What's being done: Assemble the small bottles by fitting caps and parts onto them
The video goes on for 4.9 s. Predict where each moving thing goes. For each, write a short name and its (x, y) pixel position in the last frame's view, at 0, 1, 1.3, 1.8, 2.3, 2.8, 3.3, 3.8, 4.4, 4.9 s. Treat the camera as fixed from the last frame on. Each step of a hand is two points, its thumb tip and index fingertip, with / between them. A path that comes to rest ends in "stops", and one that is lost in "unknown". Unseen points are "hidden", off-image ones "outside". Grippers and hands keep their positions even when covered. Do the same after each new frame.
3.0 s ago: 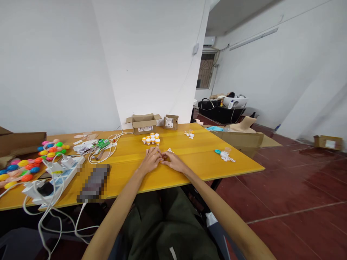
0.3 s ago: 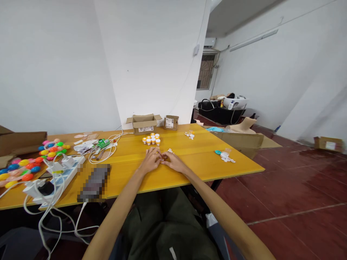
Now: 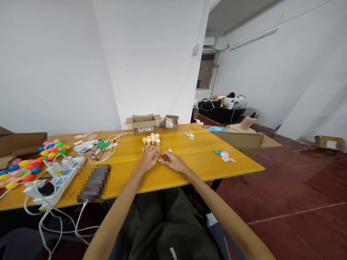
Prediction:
white bottle cap: hidden (154, 153) (159, 152) (162, 153) (162, 153) (163, 154) stops
left hand: (157, 155)/(160, 155) (155, 155)/(155, 154) (161, 152)/(163, 153) (162, 152)/(162, 155) (162, 154)/(162, 156) (160, 153)/(161, 154) (164, 163)/(162, 156) stops
right hand: (160, 163)/(159, 159) (165, 156)/(162, 155) (162, 156)/(159, 152) (162, 155)/(163, 156) (162, 154)/(161, 155) (163, 154)/(164, 156) (162, 155)/(162, 156) stops

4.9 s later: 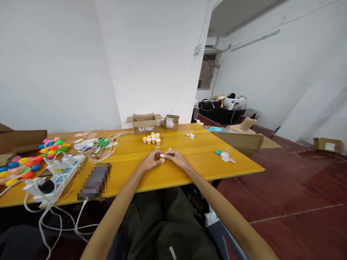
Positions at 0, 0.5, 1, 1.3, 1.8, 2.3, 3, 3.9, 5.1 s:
right hand: (161, 156)/(161, 158) (161, 157)/(161, 158) (160, 159)/(160, 159) (160, 160)/(159, 160) (160, 160)/(160, 160) (160, 161)/(160, 160) (161, 160)/(160, 159) (160, 159)/(160, 159) (164, 154)/(164, 150)

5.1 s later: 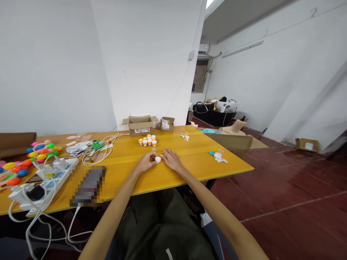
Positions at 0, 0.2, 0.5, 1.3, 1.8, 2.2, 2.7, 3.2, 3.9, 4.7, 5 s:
right hand: (161, 156)/(160, 152) (160, 157)/(159, 153) (160, 157)/(159, 153) (160, 158)/(159, 154) (159, 159)/(154, 162) (158, 160)/(154, 162) (158, 160)/(156, 161) (158, 160)/(155, 160) (166, 152)/(164, 154) (168, 155)/(165, 155) (168, 155)/(165, 155)

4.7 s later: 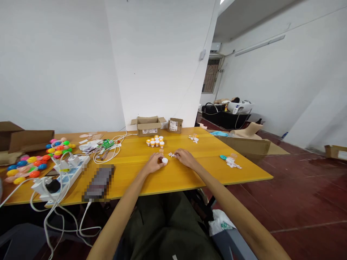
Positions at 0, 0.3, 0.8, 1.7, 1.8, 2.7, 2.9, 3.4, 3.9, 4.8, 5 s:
small bottle with orange rim: (165, 162) (165, 163) (162, 161) (157, 158) (157, 158) hidden hidden hidden hidden hidden hidden
white bottle cap: (165, 160) (165, 160) (163, 159) (157, 156) (157, 155) hidden hidden hidden hidden hidden hidden
small white sticker sheet: (171, 155) (171, 155) (171, 155) (170, 157) (171, 156) (172, 156) (172, 156) (170, 157) (164, 157) (162, 153) (163, 154)
left hand: (165, 164)/(165, 162) (165, 164)/(164, 163) (163, 162)/(163, 159) (158, 158)/(157, 157) (158, 158)/(156, 157) (159, 160)/(163, 157) (160, 160)/(165, 157) (162, 162)/(168, 159) (164, 159)/(166, 157) (163, 155)/(162, 155) (164, 155)/(162, 156)
right hand: (175, 157)/(172, 157) (176, 156)/(172, 156) (172, 156)/(171, 154) (168, 157)/(167, 156) (168, 156)/(167, 155) (170, 155)/(168, 155) (173, 157)/(173, 157) (171, 156)/(170, 158) (165, 155)/(164, 159) stops

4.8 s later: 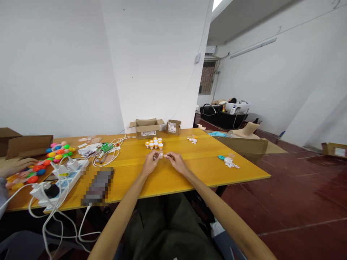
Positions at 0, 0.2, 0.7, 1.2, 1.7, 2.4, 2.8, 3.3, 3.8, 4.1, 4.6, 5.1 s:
right hand: (165, 156)/(163, 159) (164, 157)/(162, 160) (164, 158)/(162, 160) (165, 158)/(164, 160) (165, 157)/(165, 159) (163, 158)/(165, 159) (163, 158)/(165, 159) (163, 159)/(164, 158) (163, 159)/(163, 160) (163, 160)/(164, 160) (163, 160)/(164, 161) (173, 154)/(171, 154)

